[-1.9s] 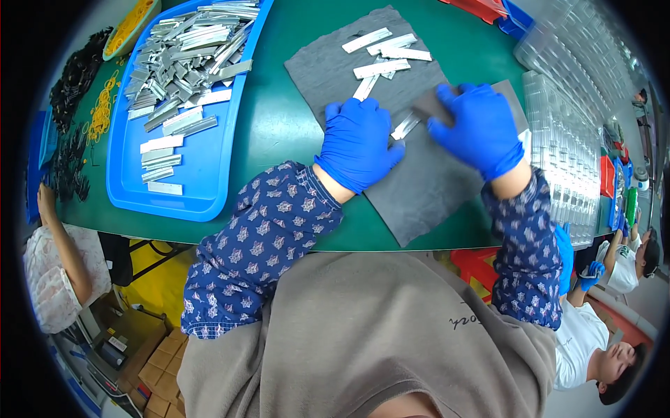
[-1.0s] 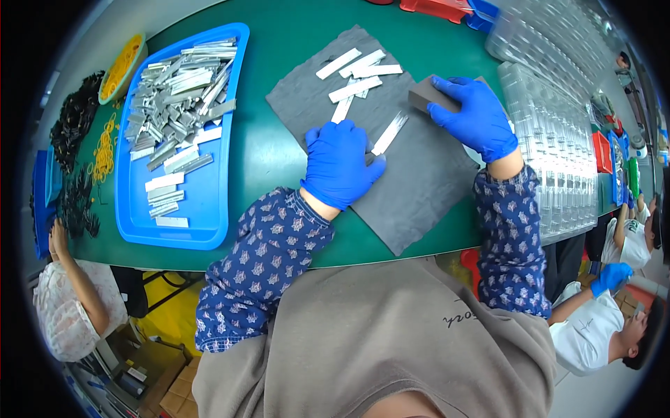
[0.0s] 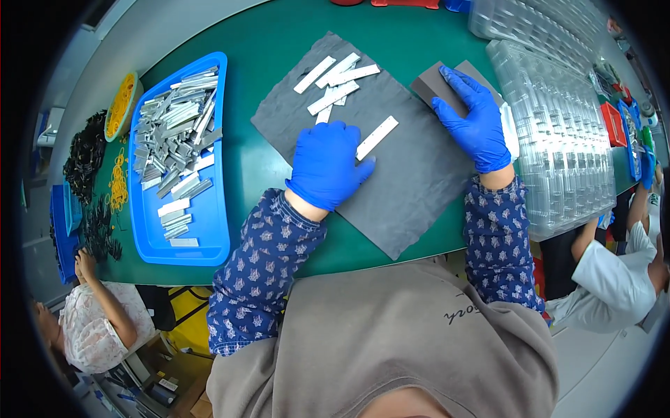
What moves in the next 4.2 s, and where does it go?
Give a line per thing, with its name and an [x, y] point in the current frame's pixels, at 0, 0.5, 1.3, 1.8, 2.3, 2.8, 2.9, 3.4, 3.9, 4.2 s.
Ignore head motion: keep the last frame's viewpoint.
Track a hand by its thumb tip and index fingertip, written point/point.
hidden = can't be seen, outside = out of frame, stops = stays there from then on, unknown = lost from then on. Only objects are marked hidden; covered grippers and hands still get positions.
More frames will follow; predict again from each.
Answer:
dark grey sanding block: [438, 89] [413, 117] [404, 124] [420, 113] [414, 114] [409, 118] [391, 143] [403, 138] [385, 152] [381, 156]
silver metal strip: [377, 138] [377, 144] [375, 146] [378, 142] [378, 141] [377, 146] [369, 156] [376, 144] [378, 139] [393, 123]
left hand: [367, 159]/[351, 148] [376, 160]/[359, 157] [375, 162]/[359, 157] [374, 162]/[359, 157] [375, 161]/[359, 156] [358, 157]/[354, 152] [357, 157]/[354, 152] [376, 122]/[364, 116] stops
right hand: [436, 102]/[444, 69] [412, 136]/[410, 97] [406, 145]/[402, 105] [416, 131]/[420, 93] [409, 136]/[408, 101] [406, 143]/[409, 102] [396, 159]/[397, 116] [403, 159]/[406, 114] [387, 171]/[388, 128] [383, 175]/[383, 131]

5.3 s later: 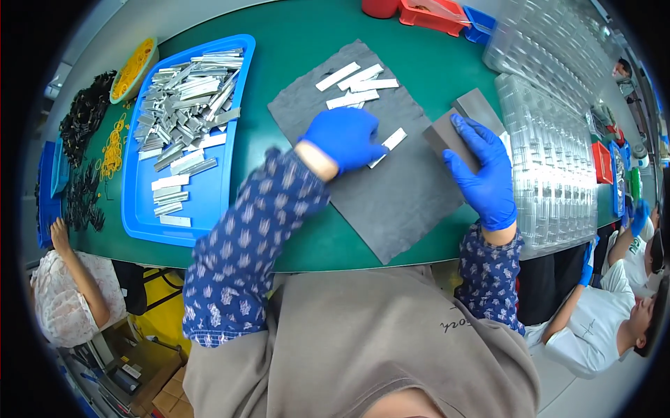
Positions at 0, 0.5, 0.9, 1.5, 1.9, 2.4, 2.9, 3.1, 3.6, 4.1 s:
dark grey sanding block: [451, 140] [433, 133] [387, 145] [386, 139] [423, 117] [437, 109] [383, 140] [424, 116] [422, 102] [421, 106]
silver metal strip: [387, 147] [387, 156] [368, 159] [369, 160] [385, 146] [385, 148] [368, 162] [382, 148] [380, 150] [372, 132]
left hand: [382, 152]/[367, 141] [371, 168]/[361, 161] [372, 165]/[360, 163] [374, 165]/[361, 164] [372, 167]/[360, 164] [372, 171]/[360, 169] [370, 167]/[357, 166] [370, 168]/[357, 168] [375, 143]/[399, 137] [354, 148]/[349, 141]
right hand: [443, 160]/[451, 122] [430, 145]/[438, 114] [383, 164]/[381, 123] [387, 151]/[387, 111] [419, 134]/[429, 95] [432, 129]/[446, 86] [387, 158]/[385, 118] [414, 133]/[421, 97] [415, 118]/[431, 84] [417, 117]/[430, 86]

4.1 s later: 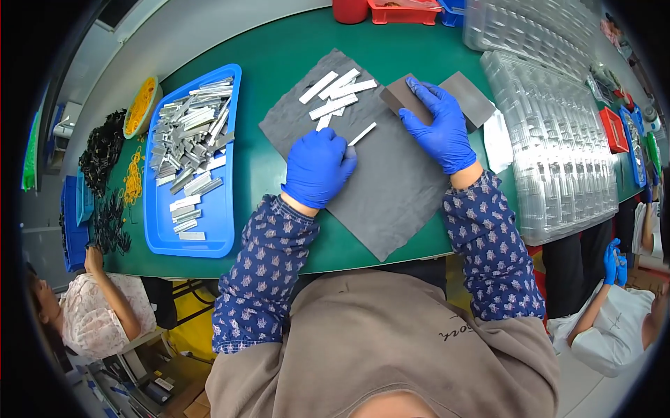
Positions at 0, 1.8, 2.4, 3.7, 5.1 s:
dark grey sanding block: [406, 101] [401, 106] [380, 110] [403, 98] [412, 105]
silver metal strip: [361, 135] [360, 149] [356, 143] [355, 143] [365, 143]
left hand: [346, 153]/[341, 147] [349, 165]/[342, 157] [351, 163]/[342, 163] [357, 128]/[377, 121] [358, 163]/[347, 166]
right hand: [404, 113]/[411, 80] [400, 122]/[403, 86] [376, 135]/[371, 95] [399, 112]/[413, 74] [405, 118]/[411, 84]

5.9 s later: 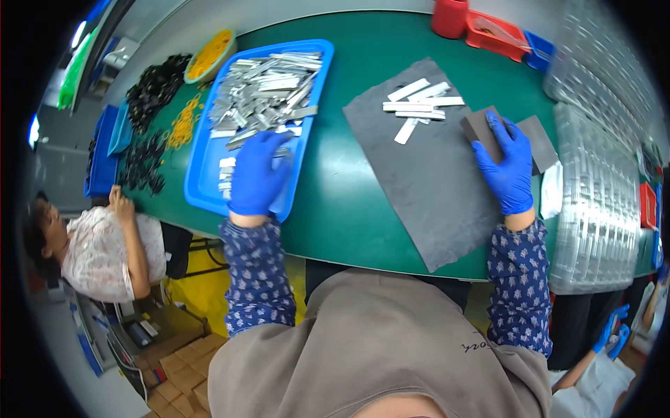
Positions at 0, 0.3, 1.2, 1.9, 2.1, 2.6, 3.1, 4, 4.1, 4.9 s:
dark grey sanding block: [485, 131] [480, 130] [482, 127] [437, 154] [471, 131] [480, 130] [488, 127] [484, 126] [462, 135] [474, 131]
silver metal strip: [269, 159] [270, 160] [419, 145] [423, 168] [440, 155] [440, 155] [440, 155] [431, 155] stops
left hand: [291, 160]/[291, 136] [258, 166]/[255, 151] [393, 154]/[395, 141] [422, 174]/[412, 172] [423, 174]/[414, 172] [422, 174]/[413, 172] [422, 173]/[411, 172] [420, 170]/[409, 165] [420, 171]/[408, 168] [418, 171]/[412, 163]
right hand: [477, 145]/[489, 114] [474, 142]/[484, 111] [476, 141]/[491, 109] [438, 172]/[442, 133] [460, 151]/[468, 116] [474, 145]/[487, 115] [472, 144]/[485, 111] [476, 142]/[492, 111] [451, 157]/[463, 119] [466, 145]/[478, 114]

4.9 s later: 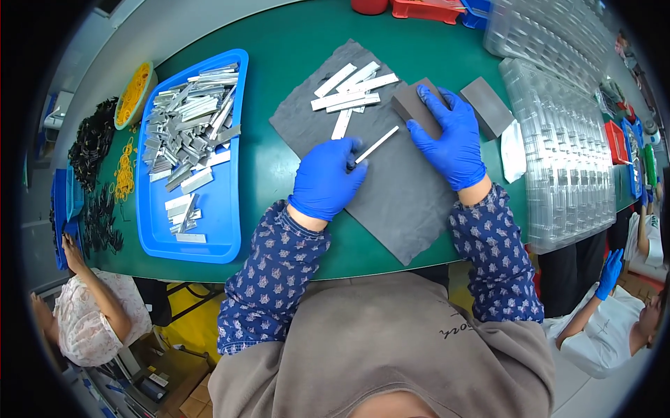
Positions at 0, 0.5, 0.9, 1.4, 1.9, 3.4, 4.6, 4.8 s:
dark grey sanding block: [419, 107] [419, 103] [410, 106] [398, 110] [421, 100] [396, 120] [403, 146] [414, 128]
silver metal strip: [377, 144] [381, 151] [381, 153] [376, 145] [378, 138] [374, 147] [381, 161] [386, 155]
left hand: [365, 163]/[357, 156] [365, 170]/[356, 153] [367, 168]/[356, 165] [368, 161]/[356, 160] [369, 161]/[355, 158] [372, 158]/[362, 156] [380, 172]/[368, 165] [380, 173]/[367, 166]

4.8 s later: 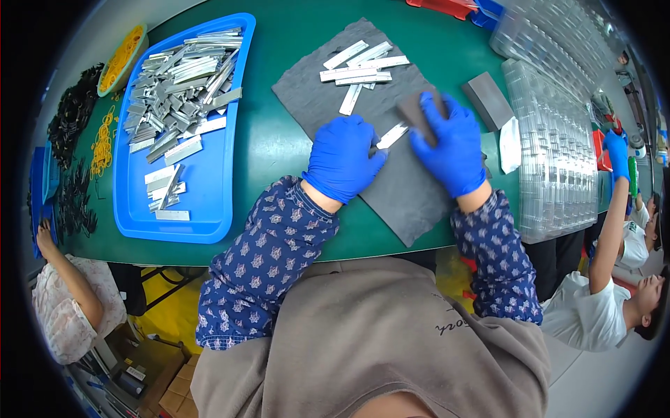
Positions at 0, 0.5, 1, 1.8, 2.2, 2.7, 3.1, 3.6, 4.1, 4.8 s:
dark grey sanding block: [422, 114] [450, 101] [403, 133] [430, 120] [429, 119] [409, 135] [425, 120] [425, 124] [424, 124] [452, 120]
left hand: [383, 155]/[371, 146] [383, 155]/[371, 146] [383, 152]/[371, 143] [385, 154]/[373, 145] [385, 152]/[373, 146] [385, 151]/[372, 147] [386, 151]/[373, 147] [383, 153]/[371, 146] [382, 153]/[367, 148] [388, 131]/[379, 127]
right hand: [411, 137]/[418, 98] [441, 117]/[451, 83] [414, 152]/[415, 114] [424, 142]/[426, 105] [425, 137]/[428, 106] [416, 141]/[418, 114] [425, 135]/[430, 112] [428, 140]/[429, 104] [432, 133]/[436, 100] [447, 136]/[459, 101]

